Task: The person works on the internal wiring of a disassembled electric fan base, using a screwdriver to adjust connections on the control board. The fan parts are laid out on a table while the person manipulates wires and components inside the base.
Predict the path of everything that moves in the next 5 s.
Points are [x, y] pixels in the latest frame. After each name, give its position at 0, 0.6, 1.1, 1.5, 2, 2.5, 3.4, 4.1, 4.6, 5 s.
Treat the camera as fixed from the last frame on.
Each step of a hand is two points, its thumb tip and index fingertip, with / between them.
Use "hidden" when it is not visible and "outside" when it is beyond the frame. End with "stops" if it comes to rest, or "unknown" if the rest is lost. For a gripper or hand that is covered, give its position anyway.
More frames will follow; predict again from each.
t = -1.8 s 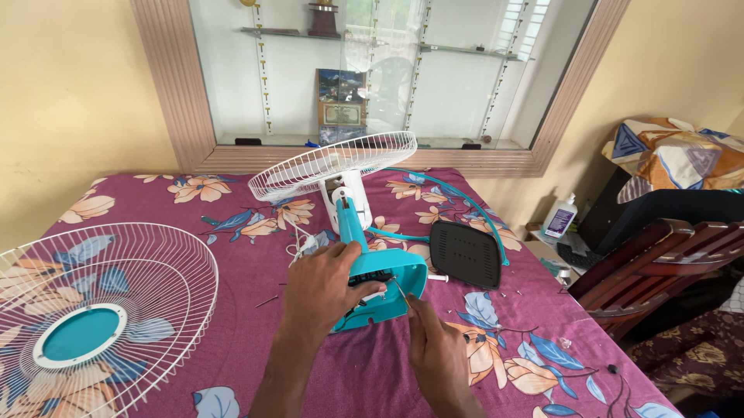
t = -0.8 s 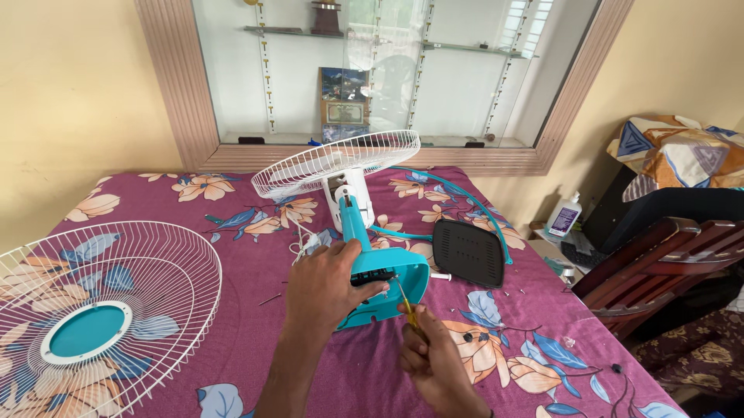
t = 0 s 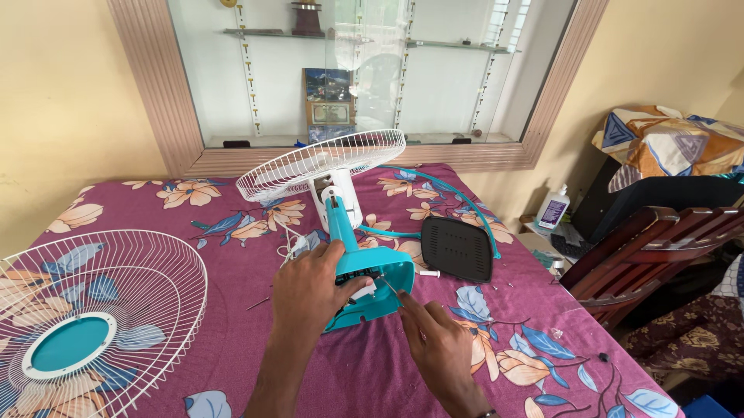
yellow-handled screwdriver: [401, 298] [397, 294] [398, 298] [397, 300] [398, 309] [397, 301] [393, 285] [407, 306] stops
right hand: [400, 315]/[403, 293] [401, 311]/[402, 291] [402, 305]/[399, 298] [406, 303]/[397, 306] [408, 303]/[403, 307] [409, 301]/[396, 306] [402, 309]/[399, 284] stops

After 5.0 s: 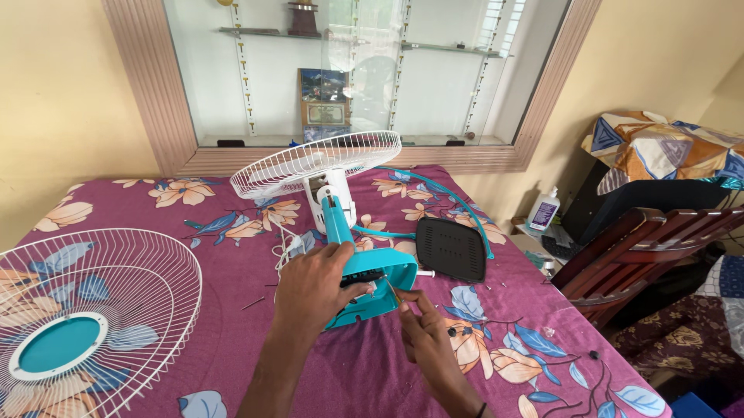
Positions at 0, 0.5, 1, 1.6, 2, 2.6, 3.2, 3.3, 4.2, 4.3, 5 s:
yellow-handled screwdriver: [400, 301] [388, 310] [370, 313] [354, 323] [347, 324] [346, 323] [332, 322] [334, 321] [349, 328] [348, 330] [340, 324]
left hand: [372, 294]/[348, 256] [350, 294]/[333, 248] [322, 296]/[297, 255] [333, 297]/[300, 267] [330, 295]/[304, 272] [326, 293]/[305, 276] stops
right hand: [403, 306]/[391, 297] [389, 318]/[382, 310] [366, 328]/[373, 308] [347, 333]/[351, 324] [346, 335]/[341, 308] [341, 330]/[336, 307] [336, 333]/[325, 312] [344, 328]/[330, 321] [346, 338]/[341, 312] [344, 336]/[339, 310] [339, 334]/[336, 310]

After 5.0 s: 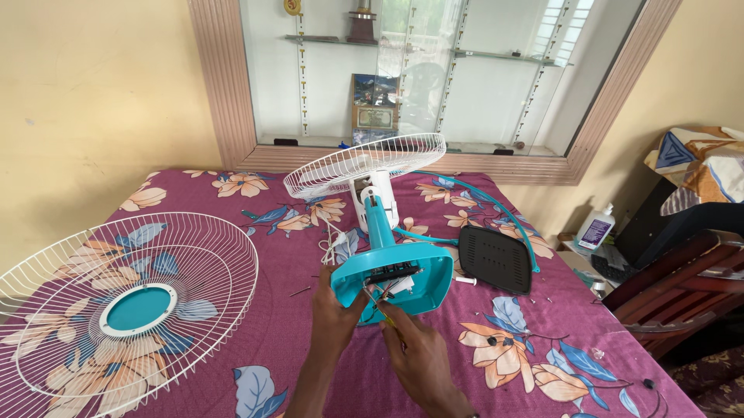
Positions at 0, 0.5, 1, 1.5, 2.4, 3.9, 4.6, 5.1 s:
right hand: [383, 327]/[381, 304] [376, 324]/[373, 314] [396, 323]/[379, 326] [388, 334]/[386, 307] [394, 332]/[389, 303] [395, 320]/[371, 321] [401, 329]/[397, 309] [393, 333]/[396, 320]

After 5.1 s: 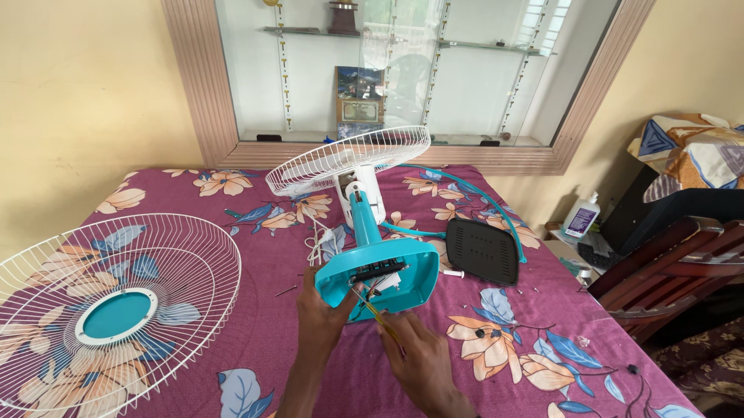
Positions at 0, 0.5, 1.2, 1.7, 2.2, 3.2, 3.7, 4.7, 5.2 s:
yellow-handled screwdriver: [377, 315] [372, 312] [367, 312] [369, 314] [373, 318] [397, 320] [373, 311] [370, 307] [380, 313]

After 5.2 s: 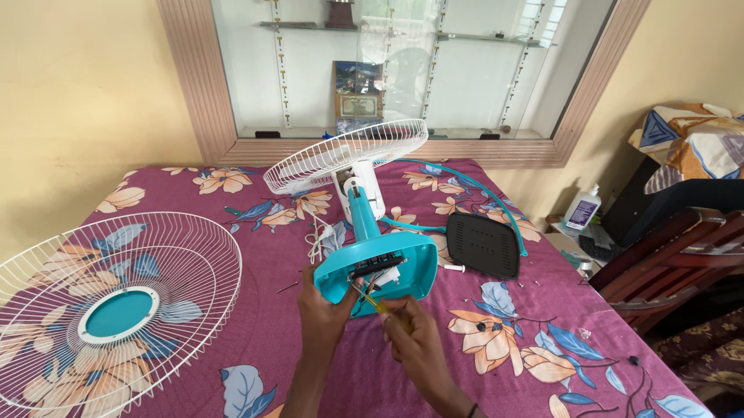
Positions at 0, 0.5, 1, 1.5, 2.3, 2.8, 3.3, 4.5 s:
yellow-handled screwdriver: [379, 308] [378, 315] [393, 318] [387, 312] [372, 304] [368, 302] [377, 316] [386, 307]
right hand: [386, 318]/[382, 308] [392, 315]/[386, 320] [407, 316]/[398, 320] [392, 326]/[392, 306] [383, 326]/[381, 307] [382, 331]/[379, 306] [376, 325]/[377, 312] [396, 318]/[391, 305]

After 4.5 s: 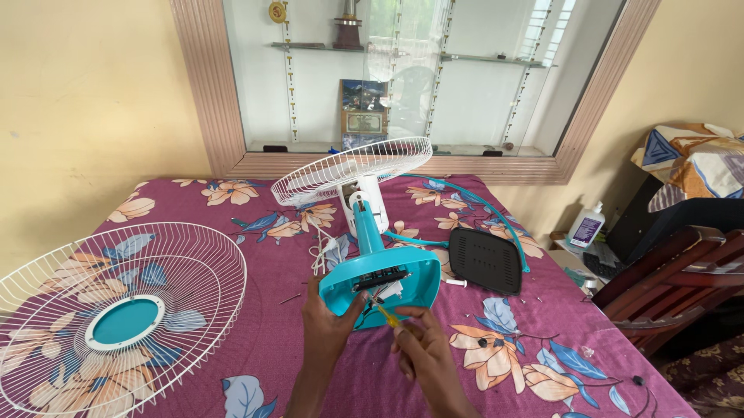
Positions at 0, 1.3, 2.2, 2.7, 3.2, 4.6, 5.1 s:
yellow-handled screwdriver: [391, 319] [378, 315] [377, 320] [377, 321] [397, 317] [375, 315] [375, 314]
right hand: [399, 330]/[395, 317] [389, 338]/[387, 320] [384, 337]/[387, 320] [388, 328]/[383, 329] [410, 317]/[405, 323] [385, 338]/[387, 319] [384, 335]/[387, 316]

